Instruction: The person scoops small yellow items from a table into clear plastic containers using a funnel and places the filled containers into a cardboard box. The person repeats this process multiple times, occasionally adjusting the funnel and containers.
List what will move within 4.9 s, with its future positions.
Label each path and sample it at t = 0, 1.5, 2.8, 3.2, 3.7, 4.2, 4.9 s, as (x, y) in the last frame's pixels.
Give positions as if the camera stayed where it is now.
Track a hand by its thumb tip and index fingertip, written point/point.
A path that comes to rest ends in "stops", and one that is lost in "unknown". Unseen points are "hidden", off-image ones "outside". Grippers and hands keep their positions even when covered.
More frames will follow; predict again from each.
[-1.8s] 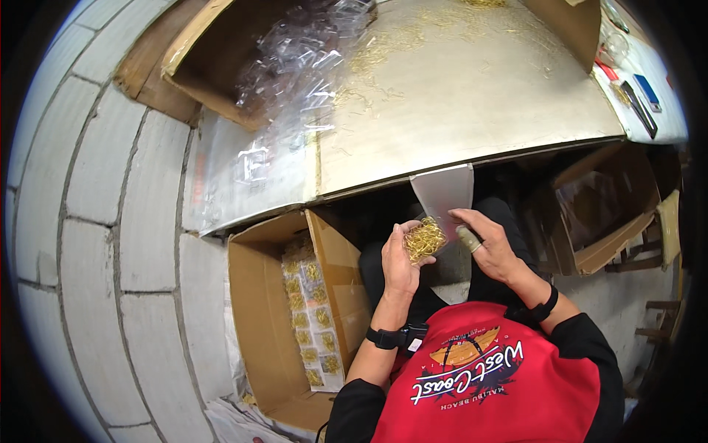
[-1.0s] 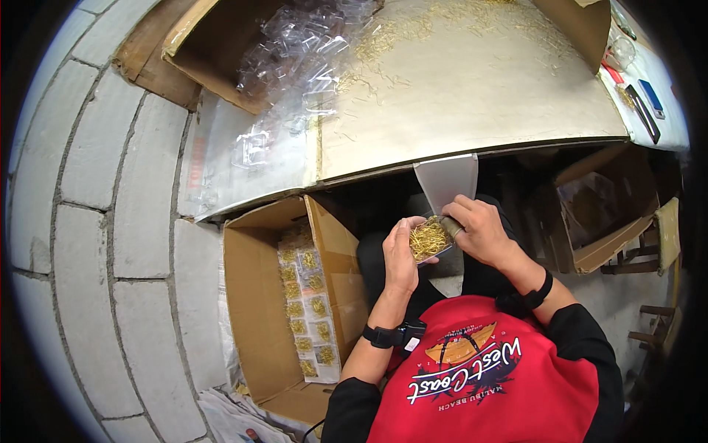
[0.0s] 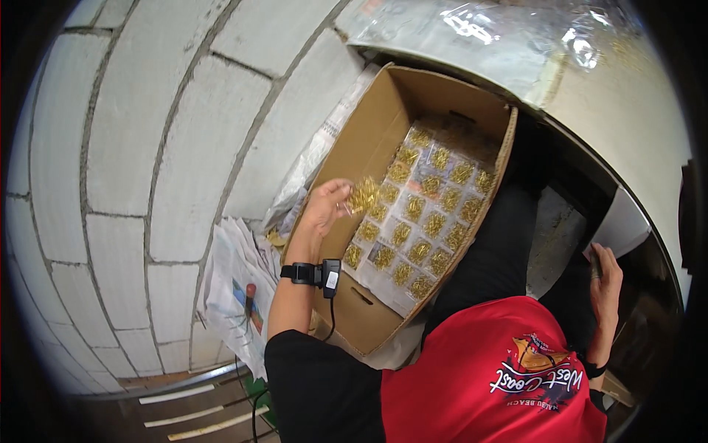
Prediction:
clear plastic container of gold pins: hidden hidden (568, 230) (536, 310) (567, 270) (571, 268) (555, 270)
left hand: (348, 188)/(352, 184) (345, 238)/(344, 240) (560, 218)/(576, 214) (525, 320)/(541, 320) (573, 231)/(579, 250) (574, 236)/(579, 257) (560, 250)/(563, 253)
right hand: (598, 264)/(595, 243) (631, 250)/(633, 227) (654, 153)/(662, 143) (667, 172)/(667, 159) (623, 194)/(631, 174) (598, 282)/(606, 258) (595, 87)/(590, 64)

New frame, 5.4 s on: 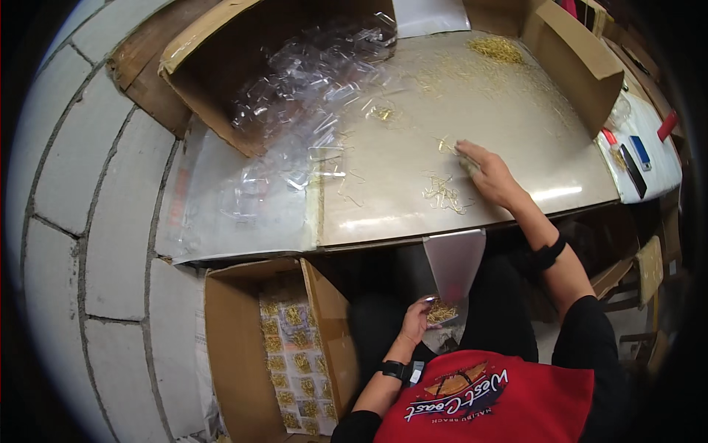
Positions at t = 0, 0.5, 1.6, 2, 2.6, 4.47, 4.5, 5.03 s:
clear plastic container of gold pins: (442, 313) (444, 309) (435, 325) (434, 310) (432, 306) (421, 310) (421, 310) (407, 310)
left hand: (427, 302)/(439, 297) (427, 289)/(442, 291) (420, 295)/(438, 302) (419, 289)/(433, 287) (419, 290)/(424, 285) (410, 290)/(422, 284) (410, 290)/(422, 284) unknown
right hand: (463, 167)/(456, 148) (445, 182)/(439, 167) (444, 329)/(436, 305) (446, 324)/(442, 295) (450, 310)/(443, 287) (430, 334)/(426, 301) (425, 334)/(421, 302) (413, 317)/(411, 291)

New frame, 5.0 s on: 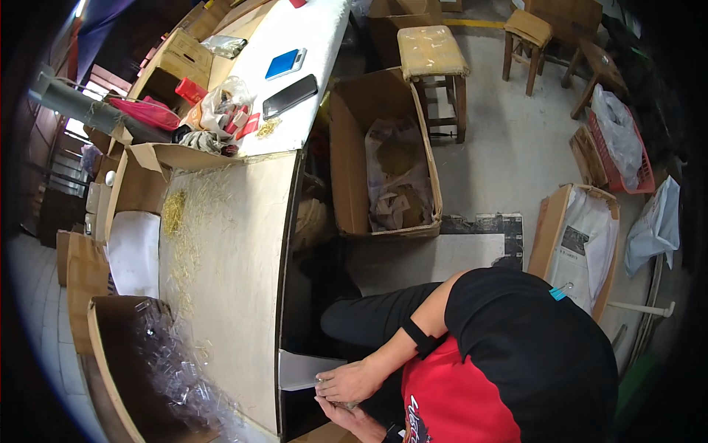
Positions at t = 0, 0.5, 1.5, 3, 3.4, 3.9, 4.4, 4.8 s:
clear plastic container of gold pins: (341, 403) (336, 407) outside (483, 430) (482, 431) (474, 437) hidden hidden
right hand: (349, 400)/(326, 397) (348, 402)/(319, 402) (340, 372)/(320, 381) (352, 376)/(342, 380) (356, 376)/(346, 379) (359, 380)/(350, 384) (358, 378)/(348, 386) (213, 236)/(205, 228)

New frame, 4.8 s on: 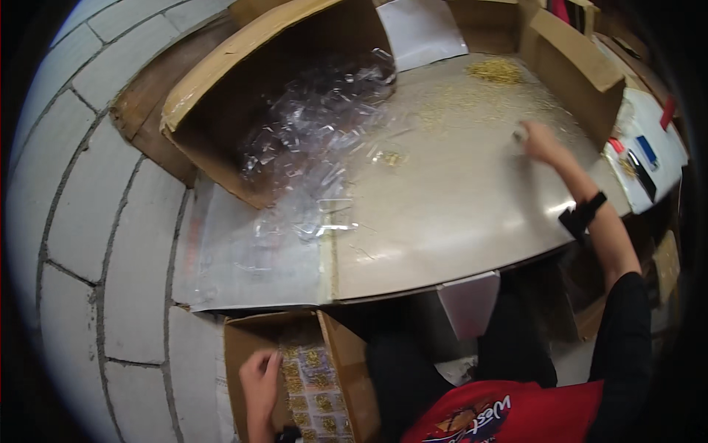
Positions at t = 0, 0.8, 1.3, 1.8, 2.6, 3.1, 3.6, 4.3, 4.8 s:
clear plastic container of gold pins: (335, 215) (335, 215) (359, 230) (383, 260) (436, 317) (455, 370) (371, 360) (466, 363) (470, 357)
empty clear plastic container: hidden hidden hidden hidden (389, 274) (363, 225) hidden hidden hidden
left hand: (277, 356)/(279, 358) (313, 230)/(305, 229) (312, 234)/(303, 231) (329, 231)/(324, 232) (361, 247)/(358, 245) (325, 265)/(323, 270) (341, 323)/(333, 319) (435, 333)/(450, 335) (440, 328)/(458, 325)
right hand: (522, 137)/(520, 124) (468, 208)/(458, 184) (514, 220)/(512, 201) (448, 237)/(442, 226) (370, 230)/(363, 255) (363, 196)/(359, 205) (444, 183)/(438, 170) (466, 206)/(470, 185) (446, 273)/(447, 254)

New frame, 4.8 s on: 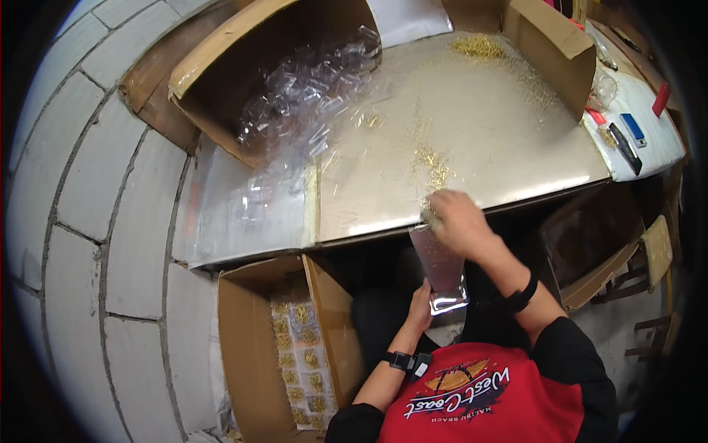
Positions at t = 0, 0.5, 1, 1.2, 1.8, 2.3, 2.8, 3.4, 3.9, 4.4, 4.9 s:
clear plastic container of gold pins: (448, 298) (453, 297) (450, 301) (443, 307) (428, 299) (432, 299) (415, 305) (449, 297) (440, 298) (441, 298) (436, 306)
left hand: (426, 278)/(445, 279) (433, 275)/(451, 276) (427, 284)/(447, 285) (425, 288)/(445, 290) (417, 286)/(429, 280) (414, 277)/(433, 280) (408, 294)/(416, 292) (433, 276)/(447, 279) (426, 276)/(440, 279) (426, 277)/(440, 279) (424, 283)/(439, 287)
right hand: (428, 216)/(430, 201) (443, 236)/(442, 210) (484, 280)/(468, 261) (460, 308)/(444, 296) (451, 281)/(444, 275) (439, 292)/(429, 281) (417, 201)/(414, 186) (426, 219)/(417, 199) (426, 218)/(426, 200) (461, 281)/(451, 263) (498, 244)/(498, 233)

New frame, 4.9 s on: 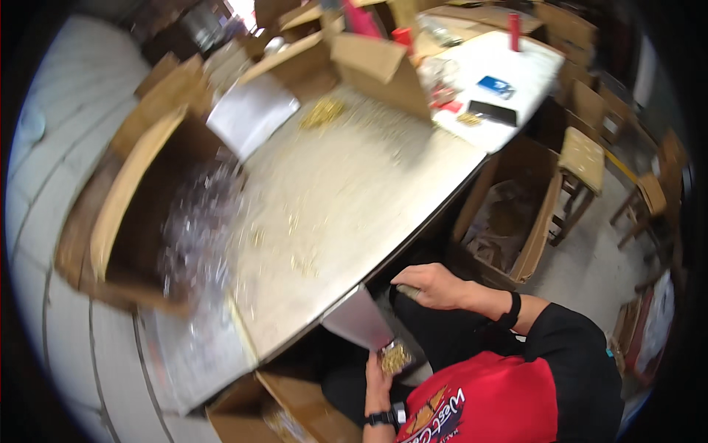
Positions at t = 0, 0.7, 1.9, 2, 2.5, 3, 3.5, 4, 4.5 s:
clear plastic container of gold pins: (396, 358) (364, 357) (379, 357) (380, 355) (375, 348) (374, 350) (368, 343) (366, 341) (367, 353)
left hand: (372, 346)/(389, 342) (337, 341)/(348, 330) (358, 343)/(371, 336) (356, 344)/(370, 336) (356, 344)/(365, 336) (355, 343)/(365, 335) (355, 350)/(356, 331) (369, 353)/(356, 333) (345, 348)/(358, 335)
right hand: (401, 291)/(396, 283) (371, 359)/(355, 337) (379, 349)/(365, 341) (379, 349)/(362, 337) (387, 341)/(365, 325) (389, 344)/(366, 333) (384, 336)/(369, 305) (381, 345)/(363, 316) (385, 355)/(362, 344)

